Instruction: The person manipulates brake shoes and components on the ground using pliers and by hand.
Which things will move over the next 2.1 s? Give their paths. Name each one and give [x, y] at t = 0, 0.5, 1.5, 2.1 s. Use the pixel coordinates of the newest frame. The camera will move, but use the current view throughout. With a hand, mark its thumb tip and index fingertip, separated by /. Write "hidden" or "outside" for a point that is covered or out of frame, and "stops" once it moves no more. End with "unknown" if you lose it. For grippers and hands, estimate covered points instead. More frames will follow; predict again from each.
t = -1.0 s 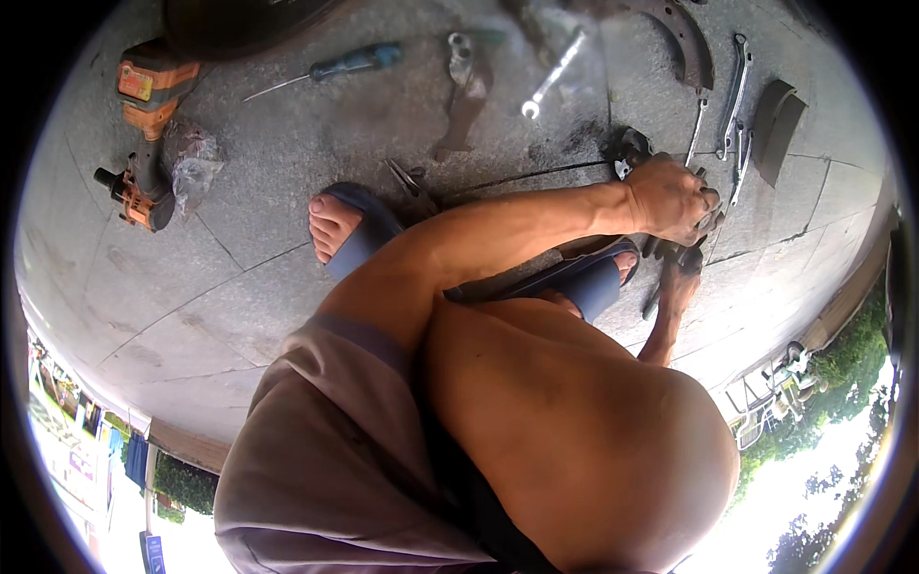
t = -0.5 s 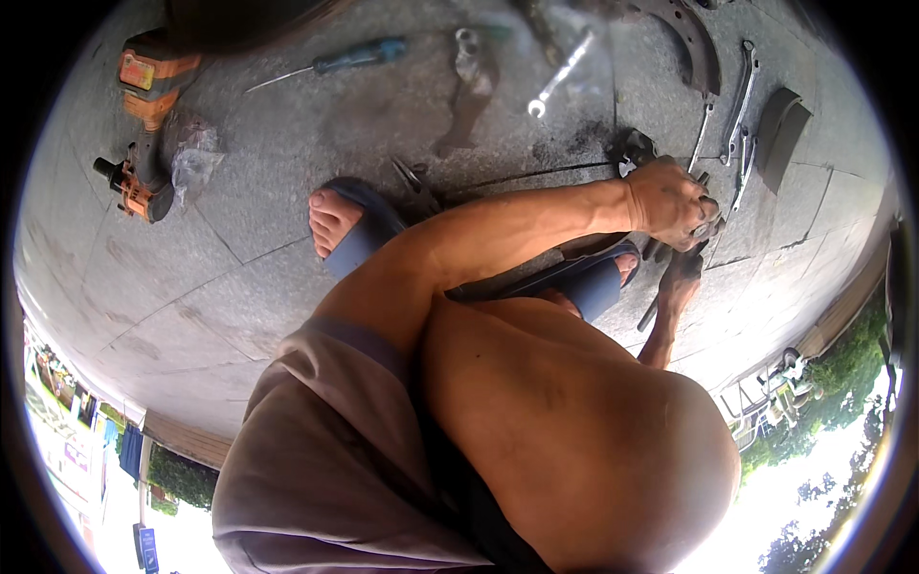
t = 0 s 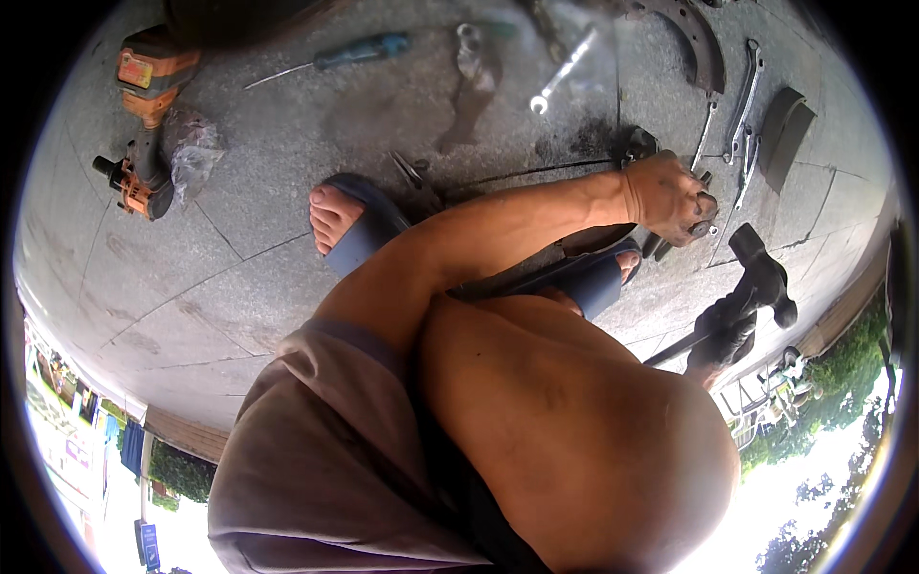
black ball-peen hammer: [747, 291] [723, 295] [738, 326] [718, 296]
left hand: [683, 230]/[696, 206] [680, 226]/[699, 202] [697, 254]/[705, 231] [689, 240]/[686, 222]
right hand: [751, 321]/[737, 291] [723, 318]/[732, 291] [733, 324]/[735, 304] [719, 307]/[697, 310]

